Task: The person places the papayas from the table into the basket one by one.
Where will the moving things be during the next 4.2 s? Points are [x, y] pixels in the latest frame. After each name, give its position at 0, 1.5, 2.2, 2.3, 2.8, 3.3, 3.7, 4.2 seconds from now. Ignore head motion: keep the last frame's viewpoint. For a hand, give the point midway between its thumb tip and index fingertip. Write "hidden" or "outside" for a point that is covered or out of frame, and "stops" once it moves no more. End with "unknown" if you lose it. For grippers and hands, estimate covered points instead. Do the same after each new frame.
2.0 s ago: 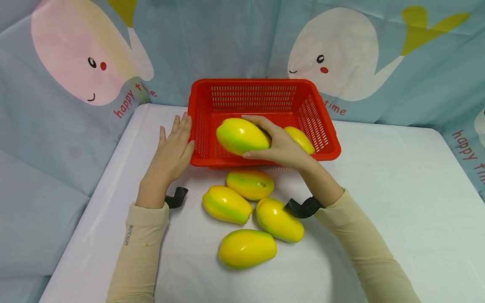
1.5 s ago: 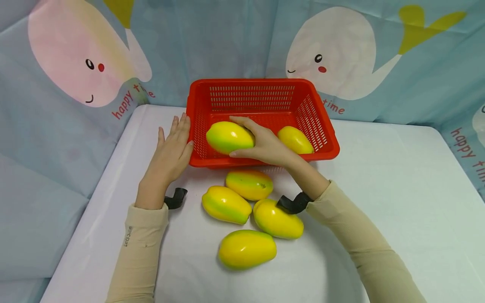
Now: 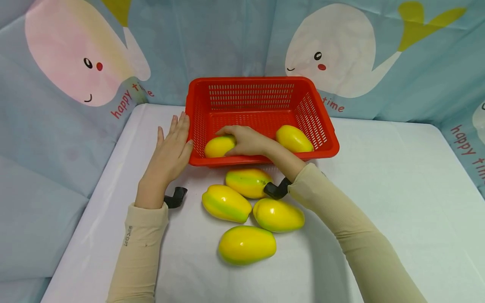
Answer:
right hand: [214, 145] [232, 141] [252, 145] [256, 148] [268, 166] [274, 179] [279, 187] [274, 207]

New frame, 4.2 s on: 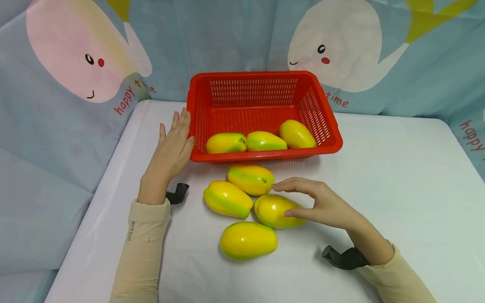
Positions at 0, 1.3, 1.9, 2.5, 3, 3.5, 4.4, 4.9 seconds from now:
yellow-green papaya: [249, 241] [245, 240] [245, 241] [244, 243] [253, 228] [267, 208] [289, 182] [294, 163]
right hand: [275, 204] [239, 245] [238, 244] [240, 246] [251, 231] [266, 212] [291, 185] [296, 167]

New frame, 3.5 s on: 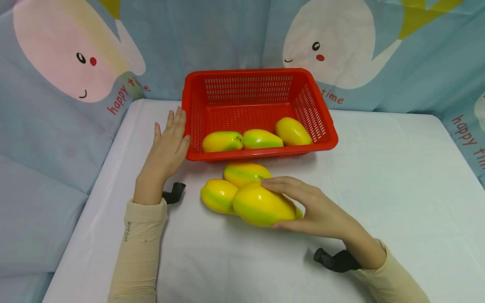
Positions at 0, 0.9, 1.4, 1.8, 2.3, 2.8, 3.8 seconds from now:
yellow-green papaya: [264, 205] [285, 179] [290, 161] [287, 141] [282, 121] [270, 113] [240, 105]
right hand: [263, 210] [287, 183] [292, 164] [290, 141] [282, 116] [268, 107] [234, 100]

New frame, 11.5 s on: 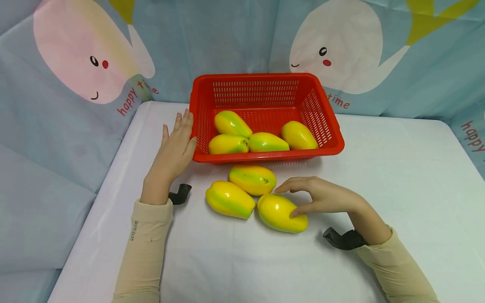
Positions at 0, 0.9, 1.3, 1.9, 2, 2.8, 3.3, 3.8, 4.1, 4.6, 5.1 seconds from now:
yellow-green papaya: [282, 213] [281, 206] [281, 205] [282, 204] [282, 204] [288, 199] [291, 195] [296, 186] [300, 174] [300, 141] [291, 120]
right hand: [278, 207] [278, 208] [278, 207] [278, 206] [278, 205] [285, 200] [288, 195] [293, 186] [299, 175] [298, 140] [290, 117]

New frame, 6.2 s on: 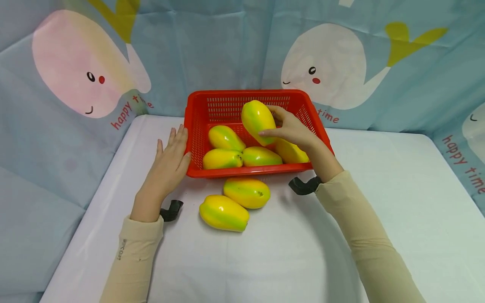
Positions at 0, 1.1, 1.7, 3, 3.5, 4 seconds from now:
yellow-green papaya: [259, 122] [253, 123] [251, 129] [255, 129] stops
right hand: [257, 120] [251, 121] [249, 126] [258, 120] [271, 133] [279, 151]

